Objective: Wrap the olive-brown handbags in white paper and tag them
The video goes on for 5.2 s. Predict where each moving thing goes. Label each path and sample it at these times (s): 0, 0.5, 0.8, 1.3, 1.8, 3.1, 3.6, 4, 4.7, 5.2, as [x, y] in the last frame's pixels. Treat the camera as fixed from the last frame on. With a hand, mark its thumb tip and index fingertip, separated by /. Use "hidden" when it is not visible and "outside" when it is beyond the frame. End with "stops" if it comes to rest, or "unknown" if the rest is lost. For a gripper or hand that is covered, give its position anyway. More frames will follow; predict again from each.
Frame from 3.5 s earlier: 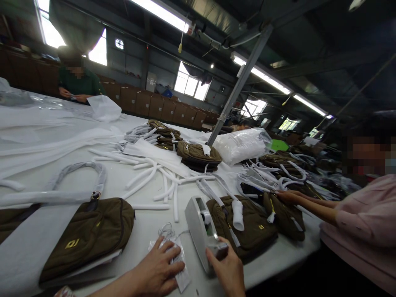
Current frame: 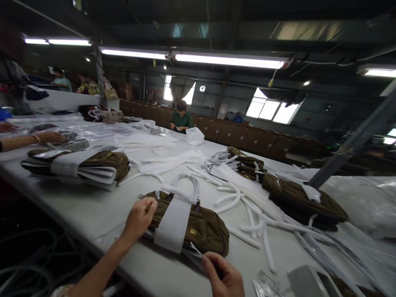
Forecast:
white hang tag with string: [207, 268] [192, 225] [185, 218] [183, 232] hidden [181, 217] [182, 218] [173, 210] [179, 190] [176, 186]
left hand: [157, 204]/[159, 205] [164, 198]/[161, 189] [189, 180]/[187, 169] [181, 193]/[177, 196] [179, 188]/[178, 191] [175, 191]/[174, 193] [175, 191]/[173, 194] [175, 197]/[172, 198] [170, 187]/[172, 187] [171, 187]/[169, 184]
right hand: [202, 256]/[201, 261] [186, 216]/[188, 227] [180, 209]/[182, 219] [180, 203]/[180, 209] [178, 197]/[175, 201] [172, 191]/[172, 197] [175, 193]/[174, 198] [177, 193]/[175, 196] [178, 192]/[177, 191] [177, 186]/[174, 187]

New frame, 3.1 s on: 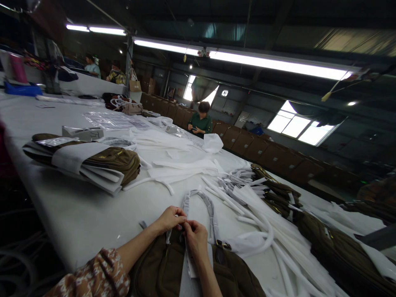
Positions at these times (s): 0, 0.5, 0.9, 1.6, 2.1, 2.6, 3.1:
olive handbag with white paper band: [191, 272] [193, 272] [193, 272] [193, 272] [193, 272] [193, 272] [194, 284]
white hang tag with string: [191, 264] [192, 263] [182, 249] [193, 219] [190, 211] [183, 221] [146, 248]
left hand: [187, 219]/[185, 219] [187, 218]/[184, 221] [187, 229]/[182, 229] [183, 213]/[183, 210] [183, 213]/[180, 204] [186, 217]/[185, 213] [152, 240]/[147, 234]
right hand: [185, 220]/[182, 226] [188, 222]/[185, 228] [191, 223]/[187, 226] [192, 223]/[189, 219] [191, 213]/[187, 211] [186, 219]/[180, 211] [259, 275]/[261, 269]

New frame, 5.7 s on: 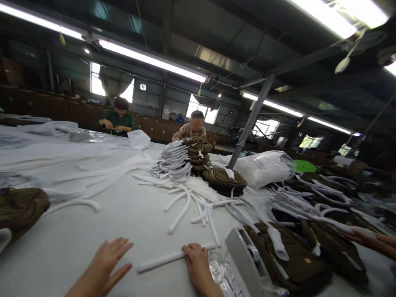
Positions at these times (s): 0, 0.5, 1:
straight white foam tube: [173, 257] [171, 242] [153, 206]
left hand: [127, 263]/[131, 244] [151, 261]/[156, 257] [152, 169]/[150, 165]
right hand: [189, 257]/[181, 249] [196, 269]/[192, 249] [221, 177]/[220, 176]

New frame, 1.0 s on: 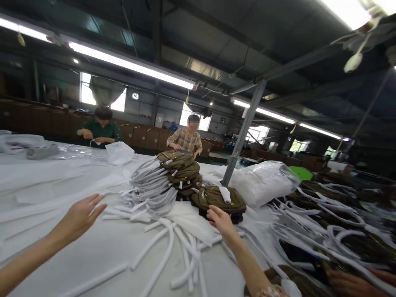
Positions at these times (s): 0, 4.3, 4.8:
stack of olive handbags with wrapped handles: [173, 169] outside outside
left hand: [105, 208]/[107, 200] outside outside

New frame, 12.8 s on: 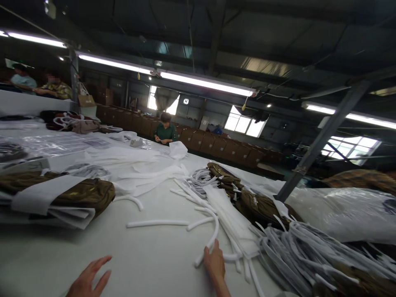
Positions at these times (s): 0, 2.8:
white wrapping paper sheet: [148, 180] [157, 173]
left hand: [116, 260]/[120, 246] [139, 174]/[136, 172]

